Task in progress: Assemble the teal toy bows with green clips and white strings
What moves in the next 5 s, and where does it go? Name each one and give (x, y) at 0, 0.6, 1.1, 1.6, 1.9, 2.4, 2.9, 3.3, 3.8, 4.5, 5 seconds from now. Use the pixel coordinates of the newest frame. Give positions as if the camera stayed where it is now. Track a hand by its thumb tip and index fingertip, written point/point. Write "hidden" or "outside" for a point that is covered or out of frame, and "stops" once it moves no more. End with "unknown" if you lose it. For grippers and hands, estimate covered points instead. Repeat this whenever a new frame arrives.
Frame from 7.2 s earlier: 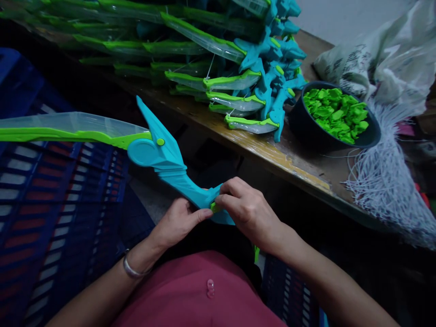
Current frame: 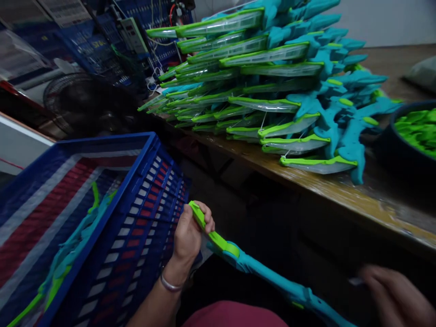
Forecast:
teal toy bow: (272, 277) (267, 291) (269, 288) (286, 298) (271, 285) (305, 274) (299, 275) (306, 274) (309, 270) (318, 265) (317, 266)
green plastic clip: (298, 304) hidden hidden hidden hidden hidden (308, 287) (315, 287) (320, 282) (326, 278) (326, 279)
white string: (356, 282) (190, 249) (244, 250) (309, 250) (229, 221) (289, 234) (293, 237) (301, 238) (300, 233) (309, 231) (307, 233)
left hand: (188, 202)/(204, 212) (169, 240)/(200, 244) (179, 227)/(204, 235) (204, 223)/(216, 223) (206, 216)/(213, 214) (216, 222)/(221, 224) (215, 223)/(218, 231) (216, 225)/(220, 232) (220, 222)/(224, 231) (231, 223)/(231, 231) (230, 224)/(231, 233)
right hand: (338, 256)/(328, 259) (199, 242)/(195, 255) (199, 245)/(188, 228) (208, 223)/(203, 225) (243, 184)/(238, 199) (221, 217)/(215, 224) (216, 233)/(211, 236) (214, 223)/(230, 226) (221, 229)/(229, 233) (237, 218)/(238, 223) (240, 228)/(229, 224)

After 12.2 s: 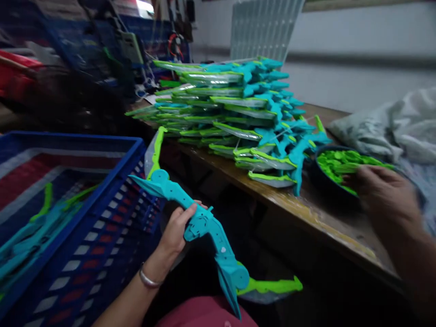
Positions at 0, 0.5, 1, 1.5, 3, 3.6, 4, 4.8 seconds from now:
teal toy bow: (202, 223) (215, 232) (219, 234) (218, 236) (212, 236) (217, 229) (219, 225) (222, 226)
green plastic clip: (350, 169) (229, 236) (224, 244) (223, 246) (216, 245) hidden hidden hidden
left hand: (198, 202)/(200, 203) (216, 220)/(213, 213) (217, 227)/(216, 216) (224, 253)/(212, 218) (207, 246)/(213, 219) unknown
right hand: (353, 159)/(346, 169) (235, 237)/(231, 231) (229, 240)/(226, 239) (230, 239)/(231, 248) (221, 237)/(222, 230) (343, 169)/(331, 171) (346, 177)/(350, 184) (237, 248)/(219, 243)

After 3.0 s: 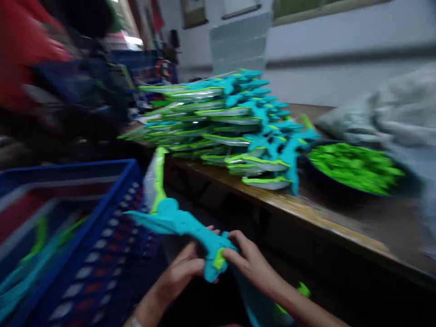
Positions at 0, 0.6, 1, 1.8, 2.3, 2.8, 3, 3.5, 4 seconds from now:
teal toy bow: (215, 250) (220, 241) (222, 237) (224, 238) (227, 251) (229, 251) (231, 247) stops
green plastic clip: hidden hidden hidden (222, 251) (231, 249) (236, 247) (236, 252) stops
right hand: (224, 250)/(224, 242) (336, 163)/(326, 167) (343, 171)/(349, 177) (241, 260)/(221, 257) (252, 260)/(233, 252) (241, 250)/(234, 245) (241, 253)/(234, 251) (244, 251)/(241, 252) (244, 251)/(241, 256)

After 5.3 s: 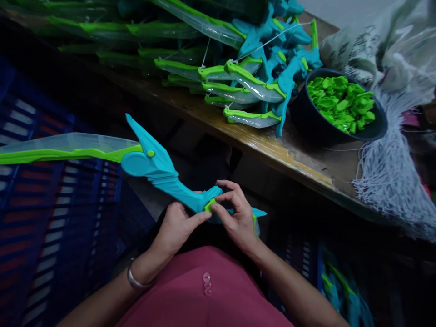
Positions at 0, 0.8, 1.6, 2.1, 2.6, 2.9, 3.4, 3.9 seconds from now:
teal toy bow: (204, 201) (206, 202) hidden hidden (191, 204) (206, 199) (184, 217) (189, 231)
green plastic clip: hidden hidden hidden hidden (192, 212) (212, 209) (187, 229) (193, 241)
white string: hidden hidden hidden hidden (342, 162) (223, 192) (210, 186) (208, 209)
right hand: (214, 204)/(216, 204) (213, 205)/(216, 198) (382, 145)/(374, 144) (360, 149)/(369, 151) (375, 135)/(363, 148) (226, 206)/(219, 216) (204, 213)/(197, 211) (211, 199)/(210, 201)

